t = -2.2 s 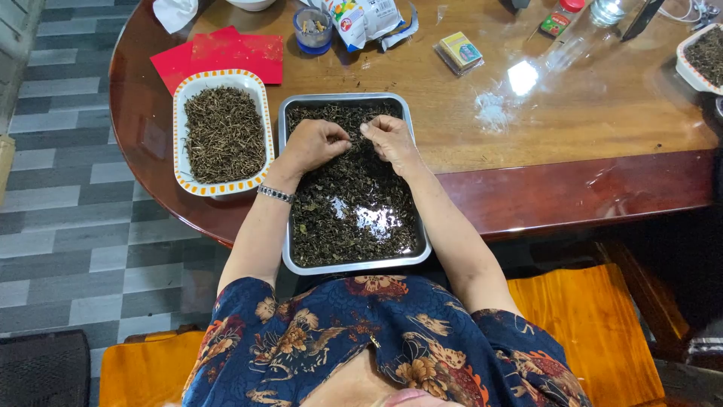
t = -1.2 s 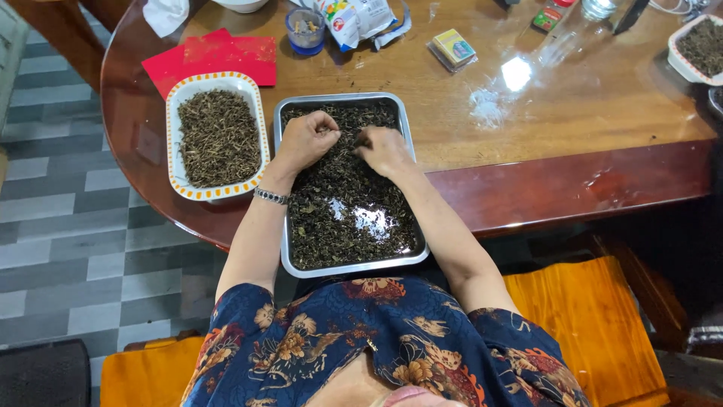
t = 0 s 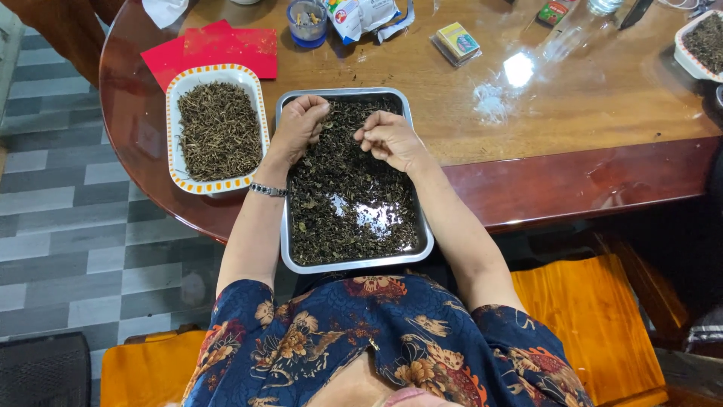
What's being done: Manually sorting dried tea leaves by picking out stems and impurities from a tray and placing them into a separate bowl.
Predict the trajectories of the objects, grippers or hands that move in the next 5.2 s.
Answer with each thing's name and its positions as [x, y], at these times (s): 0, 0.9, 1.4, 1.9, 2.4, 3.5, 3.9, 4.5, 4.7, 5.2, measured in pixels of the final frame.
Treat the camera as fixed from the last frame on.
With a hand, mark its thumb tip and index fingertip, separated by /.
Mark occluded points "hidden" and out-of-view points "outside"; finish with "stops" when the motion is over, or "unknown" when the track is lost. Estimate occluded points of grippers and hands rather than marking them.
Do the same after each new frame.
left hand: [329, 105]/[328, 104] [331, 119]/[331, 112] [348, 137]/[348, 139] [337, 130]/[340, 124] [333, 139]/[338, 133] [333, 139]/[337, 134] [343, 145]/[345, 133] [321, 115]/[323, 107] stops
right hand: [365, 136]/[367, 128] [370, 117]/[370, 124] [375, 123]/[369, 118] [361, 129]/[365, 128] [350, 136]/[347, 126] [360, 130]/[362, 136] [376, 129]/[381, 121] [340, 152]/[340, 147] [336, 134]/[332, 128] [350, 118]/[350, 124]

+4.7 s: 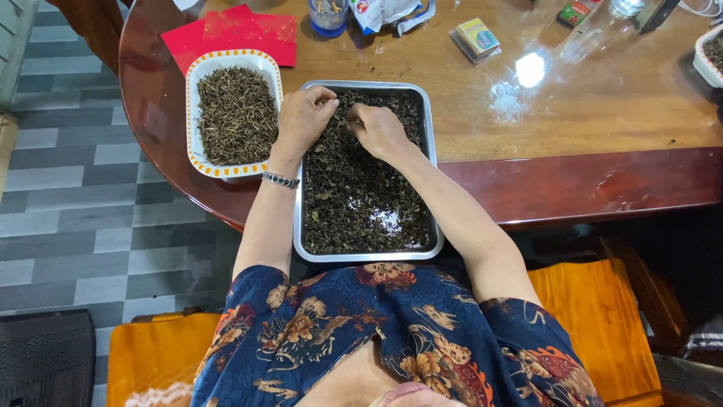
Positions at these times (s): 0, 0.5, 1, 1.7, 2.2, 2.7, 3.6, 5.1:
left hand: [335, 104]/[337, 98] [340, 105]/[343, 98] [343, 133]/[339, 128] [333, 115]/[334, 112] [336, 131]/[335, 131] [335, 130]/[334, 131] [344, 99]/[342, 101] [338, 94]/[343, 89]
right hand: [351, 124]/[346, 118] [365, 109]/[366, 114] [379, 112]/[374, 111] [366, 118]/[363, 113] [366, 117]/[368, 119] [361, 129]/[363, 126] [376, 107]/[381, 113] [361, 112]/[363, 111]

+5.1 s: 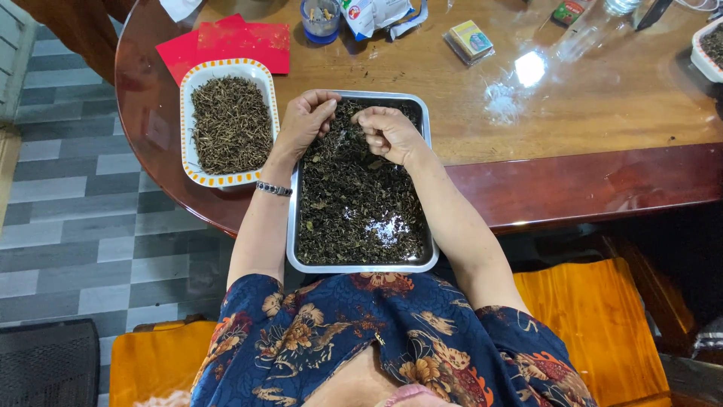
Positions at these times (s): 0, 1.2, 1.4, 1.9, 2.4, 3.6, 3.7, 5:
small bunch of tea stems: [381, 136] hidden hidden hidden [405, 144] hidden hidden hidden
left hand: [334, 101]/[338, 96] [344, 104]/[339, 104] [345, 104]/[339, 107] [345, 106]/[342, 110] [348, 108]/[341, 111] [330, 91]/[323, 97] [333, 95]/[323, 94] [325, 93]/[328, 85]
right hand: [357, 118]/[359, 117] [380, 126]/[381, 124] [389, 151]/[389, 147] [378, 147]/[377, 146] [400, 130]/[399, 129] [409, 154]/[405, 149] [406, 163]/[405, 153] [378, 148]/[372, 142]

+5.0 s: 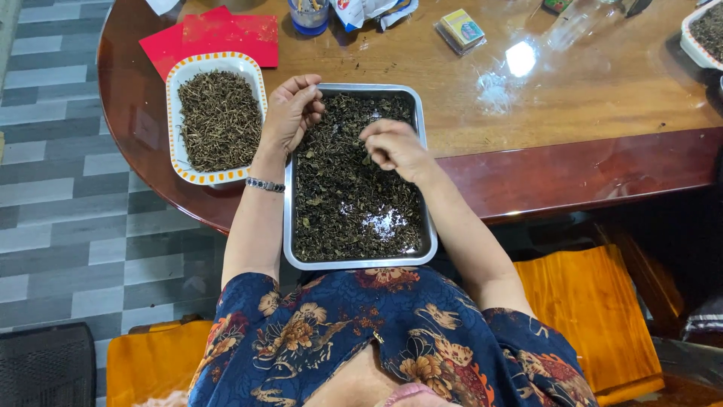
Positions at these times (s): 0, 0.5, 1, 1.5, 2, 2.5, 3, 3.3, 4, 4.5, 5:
left hand: [315, 87]/[317, 79] [321, 91]/[325, 88] [313, 82]/[319, 81] [322, 87]/[326, 85] [330, 96]/[332, 95] [344, 118]/[344, 107] [343, 113]/[339, 111] [342, 116]/[339, 112] [345, 142]/[344, 132] [340, 120]/[338, 114] [339, 117]/[338, 115]
right hand: [370, 142]/[365, 137] [361, 152]/[364, 155] [322, 144]/[320, 139] [344, 130]/[343, 126] [343, 138]/[342, 133] [347, 115]/[347, 112] [353, 103]/[354, 112] [368, 89]/[364, 105] [370, 87]/[361, 93] [362, 108]/[355, 105] [349, 136]/[355, 133]

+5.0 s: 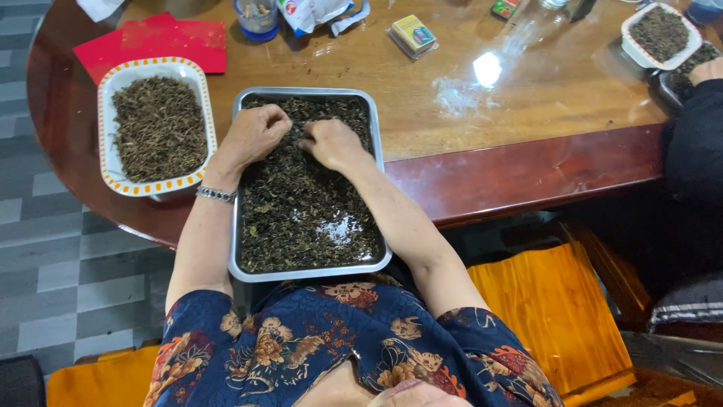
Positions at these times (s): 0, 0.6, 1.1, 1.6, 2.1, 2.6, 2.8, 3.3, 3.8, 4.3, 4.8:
left hand: [289, 124]/[290, 123] [288, 123]/[291, 117] [288, 121]/[291, 115] [291, 123]/[294, 110] [286, 112]/[284, 104] [282, 120]/[283, 114] [281, 128]/[284, 119] [284, 127]/[287, 120] stops
right hand: [300, 143]/[308, 140] [307, 125]/[305, 118] [309, 133]/[309, 131] [308, 109]/[308, 113] [287, 147]/[282, 133] [312, 120]/[315, 119] [309, 119]/[311, 116] [296, 125]/[297, 122] [305, 110]/[305, 117] [320, 103]/[320, 113] [314, 117]/[309, 115]

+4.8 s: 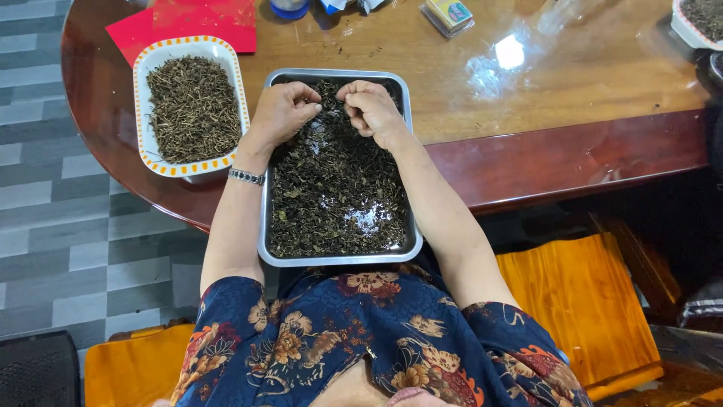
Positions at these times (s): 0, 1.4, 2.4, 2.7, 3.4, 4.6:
left hand: [319, 112]/[322, 103] [324, 126]/[329, 119] [323, 105]/[324, 104] [287, 84]/[291, 85] [315, 91]/[315, 109] [319, 88]/[316, 93]
right hand: [346, 98]/[340, 96] [352, 87]/[351, 96] [358, 99]/[353, 93] [342, 94]/[360, 108] [322, 164]/[325, 161] [335, 93]/[341, 104]

